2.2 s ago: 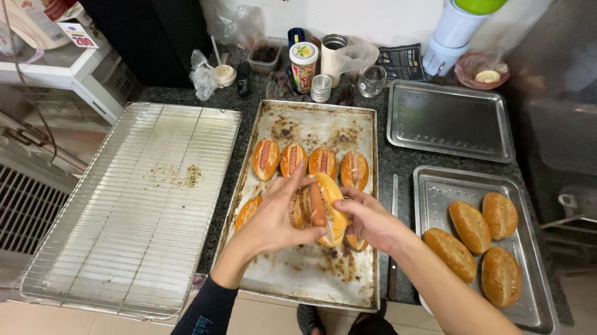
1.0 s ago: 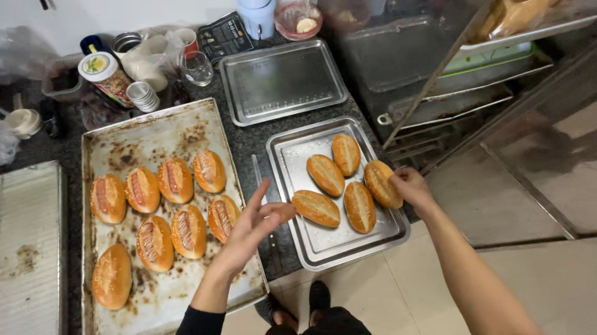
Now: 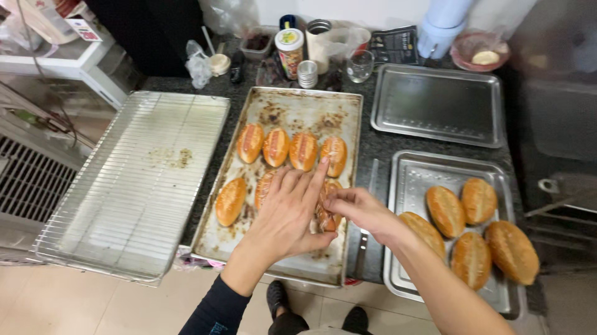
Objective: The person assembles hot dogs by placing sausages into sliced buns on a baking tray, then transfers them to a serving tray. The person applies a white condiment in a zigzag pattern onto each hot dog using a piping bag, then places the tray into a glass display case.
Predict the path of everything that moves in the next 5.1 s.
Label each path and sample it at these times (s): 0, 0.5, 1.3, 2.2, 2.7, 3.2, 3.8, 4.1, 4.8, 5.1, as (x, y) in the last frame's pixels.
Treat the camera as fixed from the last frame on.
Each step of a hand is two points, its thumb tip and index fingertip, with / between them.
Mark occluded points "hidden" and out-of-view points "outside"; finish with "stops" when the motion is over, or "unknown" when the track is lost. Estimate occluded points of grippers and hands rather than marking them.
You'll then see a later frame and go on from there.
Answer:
scored sausage: (326, 208) (254, 192) (169, 192) (190, 191) (203, 195) (206, 195) (224, 198) (234, 189) (224, 188) (235, 187)
sesame hot dog bun: (230, 201) (231, 203) (233, 205) (207, 201) (222, 206) (230, 203) (222, 202) (233, 193) (227, 189) (236, 189)
left hand: (332, 236)/(319, 158) (235, 213)/(225, 145) (161, 205)/(138, 157) (168, 209)/(158, 150) (188, 220)/(174, 148) (191, 221)/(181, 146) (195, 221)/(196, 150) (192, 211)/(184, 145) (226, 208)/(194, 167) (239, 205)/(212, 166)
right hand: (328, 205)/(323, 208) (256, 185)/(250, 191) (227, 198)/(244, 195) (204, 194)/(214, 187) (220, 192)/(227, 186) (227, 194)/(234, 179) (224, 193)/(240, 179) (225, 184)/(239, 173) (236, 189)/(246, 184) (283, 188)/(286, 187)

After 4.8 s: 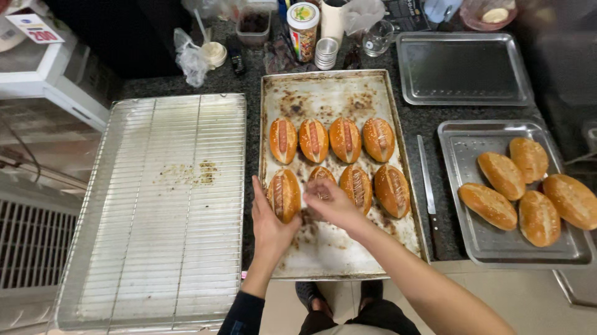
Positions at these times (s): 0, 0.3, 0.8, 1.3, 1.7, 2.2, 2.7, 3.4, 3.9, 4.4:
scored sausage: (279, 195) (284, 190) (285, 184) stops
sesame hot dog bun: (284, 195) (287, 193) (293, 185) stops
bun with sausage: (283, 140) (283, 140) (283, 140) (283, 140) (283, 140) (283, 140) (283, 140) (283, 140) (283, 126) (281, 120)
steel serving tray: (463, 69) (463, 69) (463, 69) (463, 69) (463, 69) (449, 71) (463, 60) (471, 153) (411, 143) (395, 148)
left hand: (299, 218)/(251, 178) (302, 211)/(265, 173) (318, 191)/(295, 162) (541, 188)/(547, 148) (450, 117)/(434, 96) (405, 87)/(388, 87) (419, 68)/(410, 67) (384, 154)/(375, 148) (298, 138)/(277, 117) (296, 135)/(266, 97)
right hand: (306, 196)/(308, 187) (360, 186)/(356, 183) (431, 167)/(421, 169) (498, 153)/(477, 149) outside/(584, 121) (592, 127)/(561, 125) (579, 127)/(551, 125) (580, 144)/(552, 152) (513, 132)/(496, 138) (483, 135)/(469, 144)

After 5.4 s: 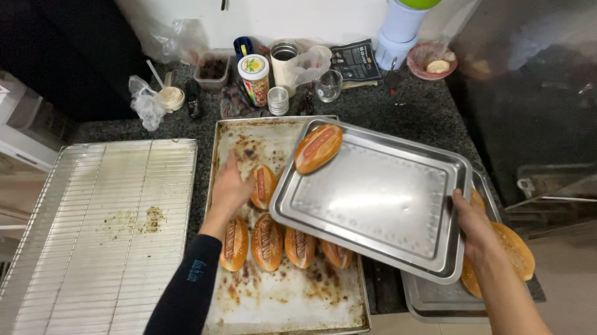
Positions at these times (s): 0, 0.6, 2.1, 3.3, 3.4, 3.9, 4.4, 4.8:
bun with sausage: (262, 186) (263, 182) (344, 151) stops
bun with sausage: (288, 183) (288, 183) (294, 184) (398, 185) (371, 159) stops
bun with sausage: (329, 182) (329, 182) (329, 182) hidden hidden (332, 182) (339, 152) (452, 180)
steel serving tray: (371, 198) (377, 211) (421, 220) (358, 216) (375, 212) (455, 206) (428, 206) (355, 197)
left hand: (256, 174)/(230, 146) (273, 199)/(247, 158) (307, 201)/(280, 164) (406, 201)/(406, 138) (390, 172)/(381, 123) (346, 191)/(312, 164) (345, 171)/(312, 123) (440, 205)/(451, 133)
right hand: (454, 190)/(441, 196) (459, 203)/(453, 209) (516, 225)/(498, 229) (454, 210)/(432, 218) (477, 211)/(452, 221) (565, 236)/(528, 228) (534, 224)/(497, 217) (456, 200)/(426, 197)

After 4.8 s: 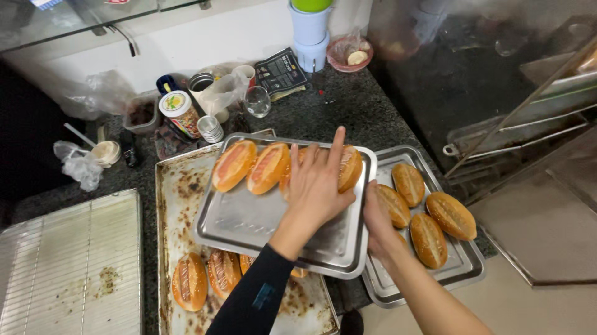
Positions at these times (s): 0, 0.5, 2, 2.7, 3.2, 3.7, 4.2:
scored sausage: (185, 280) (185, 280) (168, 221) (129, 230) stops
sesame hot dog bun: (189, 282) (189, 282) (172, 225) (129, 234) stops
bun with sausage: (347, 168) (305, 171) stops
bun with sausage: (224, 273) (224, 273) (224, 273) (224, 273) (216, 263) (206, 269) (213, 229)
steel serving tray: (286, 203) (270, 211) (271, 195) (274, 178) (288, 171) (272, 176) (265, 192)
left hand: (350, 193)/(336, 125) (295, 192)/(265, 151) (209, 240)/(184, 179) (195, 222)/(144, 203) (240, 268)/(192, 248) (227, 277)/(187, 243) (238, 242)/(204, 183)
right hand: (375, 181)/(353, 184) (353, 176)/(331, 182) (339, 161)/(324, 169) (346, 155)/(329, 161) (357, 151)/(340, 156) (342, 154)/(327, 161) (339, 162)/(321, 169)

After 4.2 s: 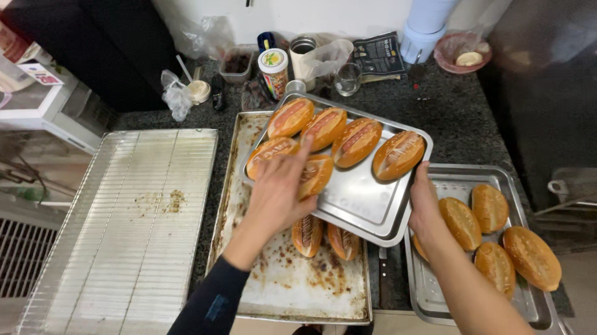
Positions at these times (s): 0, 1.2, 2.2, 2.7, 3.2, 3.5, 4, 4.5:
bun with sausage: (312, 176) (298, 200) stops
bun with sausage: (306, 235) (311, 221) (376, 195) (329, 204) stops
bun with sausage: (343, 242) (343, 242) (343, 242) (355, 232) (293, 253) (253, 243) (300, 206) (366, 211)
steel serving tray: (338, 167) (384, 162) (361, 175) (412, 163) (381, 179) (328, 196) (310, 201) (318, 182)
left hand: (311, 202)/(303, 136) (324, 240)/(292, 200) (369, 219)/(377, 158) (363, 231)/(323, 198) (305, 270)/(268, 222) (266, 260)/(217, 217) (306, 230)/(284, 178) (366, 232)/(366, 182)
right hand: (425, 160)/(400, 162) (477, 168)/(450, 166) (456, 173)/(424, 170) (507, 177)/(472, 167) (468, 172)/(438, 170) (401, 171)/(380, 176) (381, 173)/(375, 189) (427, 184)/(415, 193)

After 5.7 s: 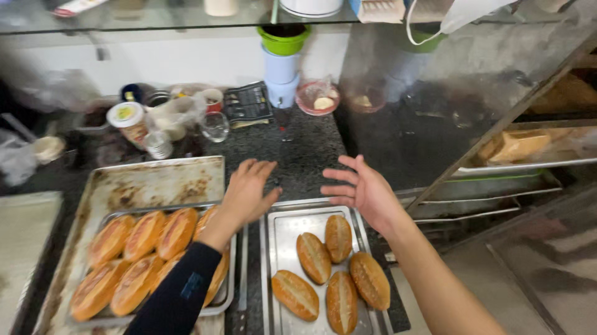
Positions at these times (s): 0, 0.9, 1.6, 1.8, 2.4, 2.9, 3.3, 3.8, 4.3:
piping bag of white condiment: (323, 102) (323, 102) (324, 138) (320, 137) (295, 163) (231, 273) outside outside outside
pink plastic bowl: (317, 99) (317, 103) (309, 129) stops
left hand: (278, 191)/(273, 161) (323, 131)/(321, 117) (327, 133)/(318, 136) (318, 129)/(313, 127) (288, 181)/(282, 173) (215, 294)/(217, 266) outside outside outside
right hand: (360, 159)/(340, 160) (374, 133)/(358, 139) (360, 153)/(349, 154) (360, 155)/(349, 155) (302, 154)/(293, 153) (271, 302)/(260, 279) outside outside outside

